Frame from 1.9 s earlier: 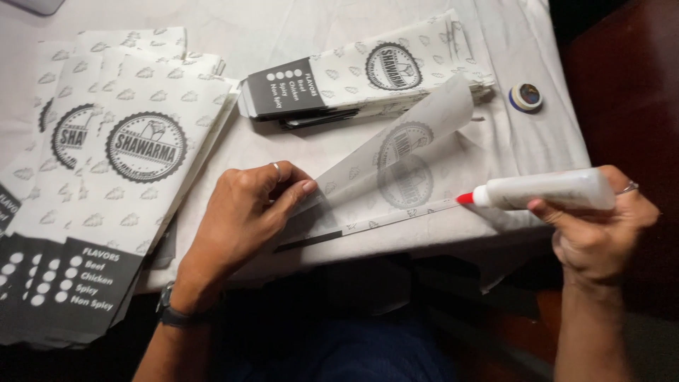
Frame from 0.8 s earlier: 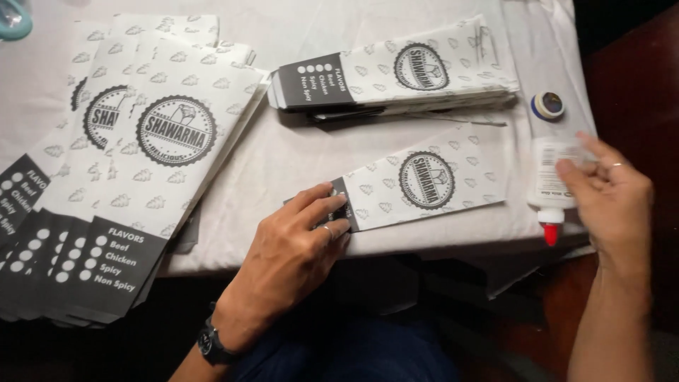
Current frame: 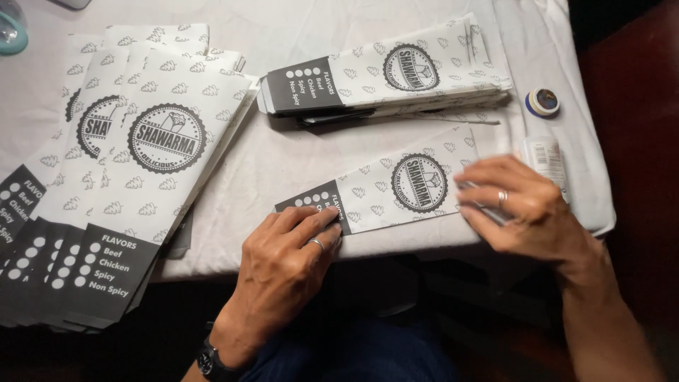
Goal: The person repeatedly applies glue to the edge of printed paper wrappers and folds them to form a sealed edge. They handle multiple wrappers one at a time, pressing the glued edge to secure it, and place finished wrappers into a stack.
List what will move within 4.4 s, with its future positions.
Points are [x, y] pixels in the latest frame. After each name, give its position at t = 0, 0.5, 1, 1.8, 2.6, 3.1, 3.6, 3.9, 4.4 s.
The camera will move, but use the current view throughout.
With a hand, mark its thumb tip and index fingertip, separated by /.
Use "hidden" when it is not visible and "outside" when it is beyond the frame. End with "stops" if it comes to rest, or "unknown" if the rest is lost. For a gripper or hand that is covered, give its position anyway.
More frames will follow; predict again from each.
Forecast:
printed shawarma paper wrapper: [387, 193] [387, 195] [390, 195] [392, 204] [398, 198] [396, 199] [386, 227] [190, 139] [141, 149]
printed shawarma paper wrapper: [380, 74] [380, 74] [380, 74] [389, 78] [404, 84] [409, 81] [410, 100] [404, 162] [389, 167]
left hand: [337, 231]/[335, 233] [380, 216]/[364, 206] [310, 238]/[264, 194] [370, 232]/[372, 219] [377, 226]/[380, 227] [366, 225]/[369, 225] [369, 258]/[367, 274] [119, 173]/[98, 119] [352, 219]/[354, 205]
right hand: [456, 204]/[454, 198] [412, 218]/[415, 141] [416, 233]/[429, 135] [438, 97]/[422, 85] [457, 99]/[441, 86] [460, 101]/[444, 90] [465, 121]/[446, 110] [447, 190]/[432, 173] [543, 179]/[582, 149]

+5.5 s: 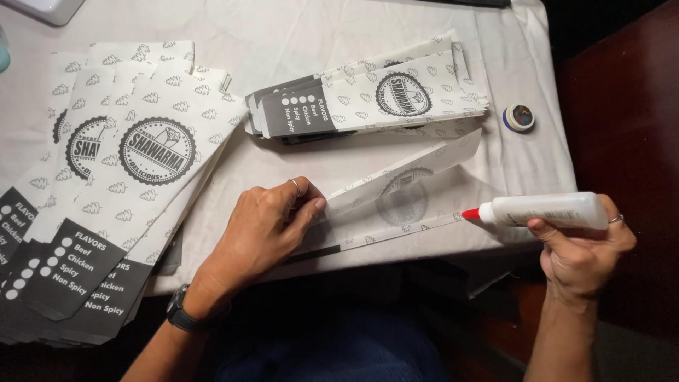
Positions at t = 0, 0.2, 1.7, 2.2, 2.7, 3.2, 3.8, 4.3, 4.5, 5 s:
white glue bottle with red tip: [541, 211] [514, 219] [518, 188] [518, 188] [518, 188] [518, 188] [549, 185] [490, 195] [538, 188] [407, 207]
printed shawarma paper wrapper: [382, 202] [380, 197] [376, 203] [373, 205] [359, 228] [147, 175] [142, 167] stops
printed shawarma paper wrapper: [373, 101] [373, 101] [373, 101] [373, 101] [373, 101] [372, 192] [377, 191] [381, 182] [379, 181] [382, 170]
left hand: [319, 203]/[311, 208] [316, 201]/[312, 208] [334, 253]/[340, 238] [372, 269]/[348, 230] [301, 252]/[312, 224] [147, 183]/[161, 142] [326, 219]/[332, 218] [333, 173]/[316, 180] [332, 176]/[316, 181] [333, 169]/[330, 169]
right hand: [534, 220]/[596, 208] [507, 224]/[547, 221] [430, 207]/[426, 204] [382, 232]/[390, 165] [455, 146]/[459, 112] [416, 210]/[398, 184] [539, 194]/[553, 179] [475, 204]/[508, 195] [526, 194]/[582, 194] [438, 204]/[426, 200]

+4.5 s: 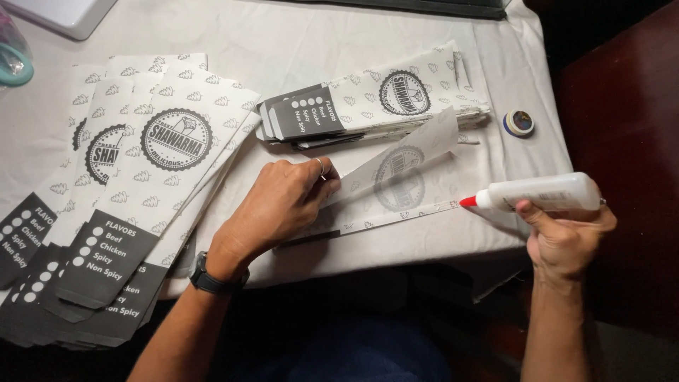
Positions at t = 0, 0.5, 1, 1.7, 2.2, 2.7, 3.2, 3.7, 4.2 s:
white glue bottle with red tip: [536, 194] [407, 213] [488, 177] [511, 180] [511, 180] [511, 180] [511, 180] [511, 180] [524, 183]
printed shawarma paper wrapper: [380, 189] [382, 178] [370, 195] [371, 194] [370, 198] [373, 199] [371, 223] [146, 193] [145, 194]
printed shawarma paper wrapper: [377, 101] [377, 101] [377, 101] [377, 101] [377, 101] [377, 101] [377, 101] [377, 201] [378, 202]
left hand: [334, 184]/[319, 190] [335, 177]/[332, 178] [342, 226]/[340, 219] [338, 230]/[341, 229] [296, 262]/[327, 229] [366, 218]/[356, 177] [372, 270]/[364, 229] [127, 177]/[93, 137] [331, 229]/[342, 223]
right hand: [524, 200]/[579, 199] [438, 211]/[426, 206] [485, 196]/[517, 169] [434, 209]/[433, 209] [386, 215]/[384, 160] [394, 222]/[408, 150] [436, 139]/[442, 112] [411, 221]/[402, 196] [513, 194]/[533, 168]

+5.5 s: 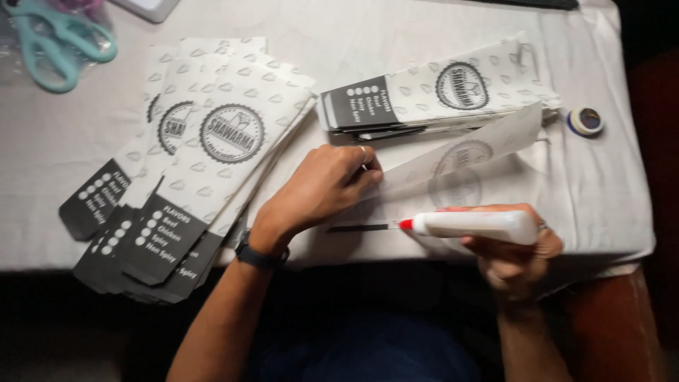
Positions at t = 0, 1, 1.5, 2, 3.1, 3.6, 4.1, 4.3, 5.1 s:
white glue bottle with red tip: [473, 225] [592, 192] [592, 192] [592, 192] [592, 192] [653, 214] [594, 215] [613, 218] [457, 211]
printed shawarma paper wrapper: [440, 183] [429, 195] [426, 196] [425, 199] [229, 165] stops
printed shawarma paper wrapper: [435, 92] [435, 92] [435, 92] [435, 92] [431, 193] [435, 194] [438, 188] [436, 188] [440, 176]
left hand: [375, 175]/[371, 179] [370, 224]/[385, 222] [381, 244]/[388, 221] [422, 238]/[405, 184] [264, 155]/[253, 138] [364, 212]/[381, 204] [375, 182]/[358, 187] [376, 179]/[357, 186] [382, 188]/[375, 191]
right hand: [496, 237]/[490, 216] [526, 212]/[529, 208] [452, 202]/[451, 168] [434, 222]/[452, 156] [486, 222]/[484, 198] [630, 220]/[657, 218] [576, 225]/[631, 221] [599, 224]/outside [445, 221]/[470, 183]

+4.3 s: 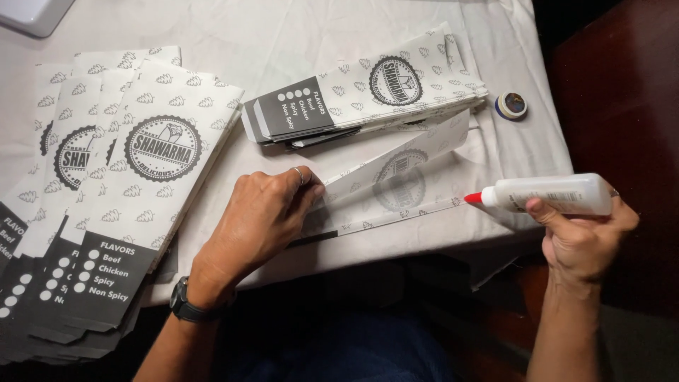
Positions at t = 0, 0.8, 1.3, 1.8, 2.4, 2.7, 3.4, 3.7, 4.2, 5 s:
white glue bottle with red tip: [544, 196] [391, 217] [522, 177] [522, 177] [522, 177] [522, 177] [537, 187] [569, 195] [547, 202] [361, 223]
printed shawarma paper wrapper: [380, 189] [383, 176] [373, 196] [373, 198] [359, 245] [151, 188] [140, 193] stops
printed shawarma paper wrapper: [366, 91] [366, 91] [366, 91] [366, 91] [366, 91] [374, 111] [374, 203] [379, 197] [380, 195] [375, 177]
left hand: [318, 187]/[300, 197] [324, 196]/[319, 199] [339, 256]/[343, 228] [304, 281]/[260, 240] [307, 271]/[322, 248] [110, 207]/[49, 171] [349, 243]/[347, 237] [331, 210]/[325, 220] [330, 190]/[317, 198] [329, 175]/[327, 182]
right hand: [536, 201]/[602, 196] [389, 223]/[411, 180] [473, 201]/[489, 171] [427, 258]/[443, 192] [452, 142]/[447, 111] [447, 125]/[407, 118] [540, 189]/[552, 167] [574, 204]/[607, 188] [553, 206]/[584, 201] [359, 231]/[382, 210]

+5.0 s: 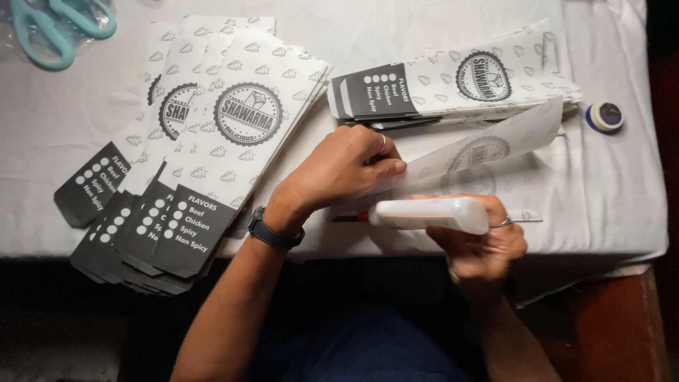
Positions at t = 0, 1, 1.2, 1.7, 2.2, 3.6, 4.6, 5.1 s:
white glue bottle with red tip: [426, 214] [613, 211] [613, 211] [613, 211] [613, 211] [660, 225] [560, 213] [431, 209]
printed shawarma paper wrapper: [451, 170] [437, 189] [442, 189] [441, 186] [436, 193] [208, 142] stops
printed shawarma paper wrapper: [453, 83] [453, 83] [453, 83] [453, 83] [453, 83] [449, 188] [455, 180] [453, 159]
left hand: [400, 162]/[394, 170] [419, 201]/[412, 190] [412, 211]/[416, 187] [366, 218]/[366, 177] [433, 250]/[427, 222] [377, 199]/[389, 195] [389, 171]/[380, 175] [389, 179]/[387, 177]
right hand: [419, 223]/[449, 206] [448, 264]/[461, 210] [511, 252]/[538, 201] [447, 209]/[485, 146] [476, 191]/[524, 134] [659, 235]/outside [561, 223]/[625, 216] [444, 231]/[462, 211]

